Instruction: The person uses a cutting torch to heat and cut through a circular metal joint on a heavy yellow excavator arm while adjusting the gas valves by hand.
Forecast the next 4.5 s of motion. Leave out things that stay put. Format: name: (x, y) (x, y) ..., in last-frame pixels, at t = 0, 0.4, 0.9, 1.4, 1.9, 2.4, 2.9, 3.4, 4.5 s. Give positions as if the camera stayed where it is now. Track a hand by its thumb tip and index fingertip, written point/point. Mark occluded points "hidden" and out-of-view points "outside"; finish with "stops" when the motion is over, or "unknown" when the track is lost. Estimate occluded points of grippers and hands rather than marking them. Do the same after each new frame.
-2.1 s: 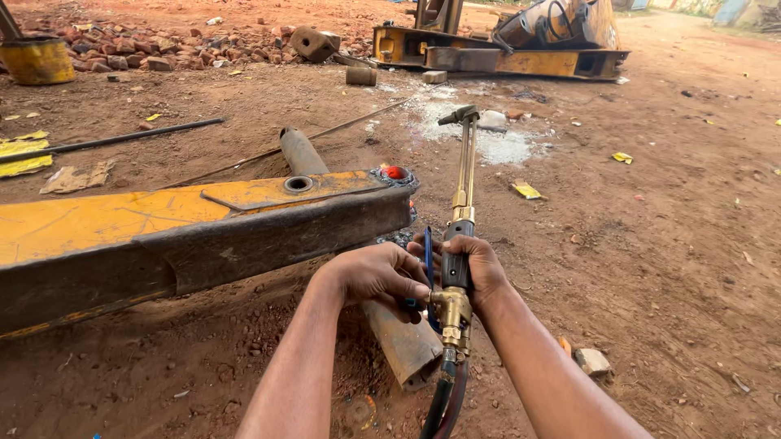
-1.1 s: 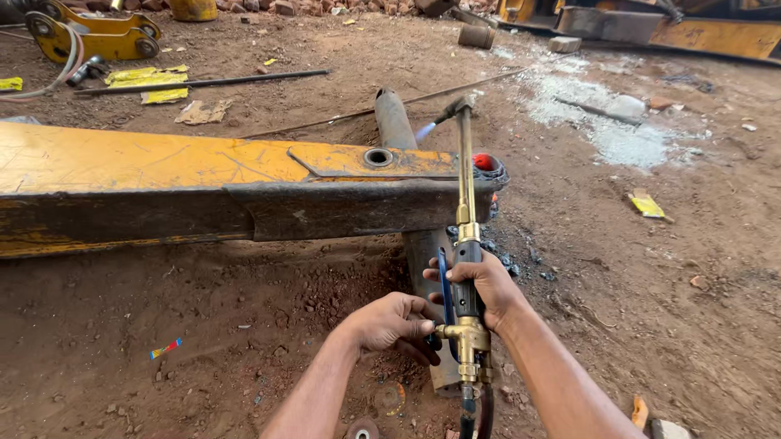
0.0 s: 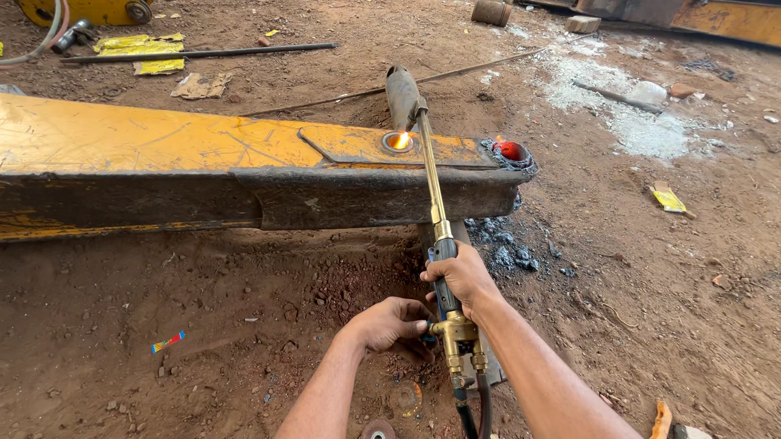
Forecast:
left hand: (425, 323)/(433, 322) (424, 322)/(432, 323) (428, 295)/(432, 292) (443, 298)/(439, 286) (443, 296)/(440, 288) (445, 298)/(441, 291) stops

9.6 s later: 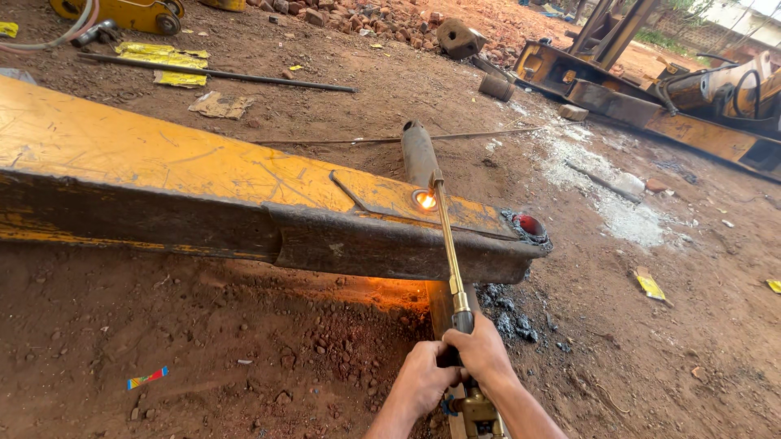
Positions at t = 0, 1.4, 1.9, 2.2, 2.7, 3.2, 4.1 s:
left hand: (467, 372)/(464, 371) (471, 371)/(464, 367) (470, 371)/(464, 367) (467, 371)/(463, 369) (469, 372)/(463, 368) (466, 370)/(461, 370) (456, 373)/(449, 357)

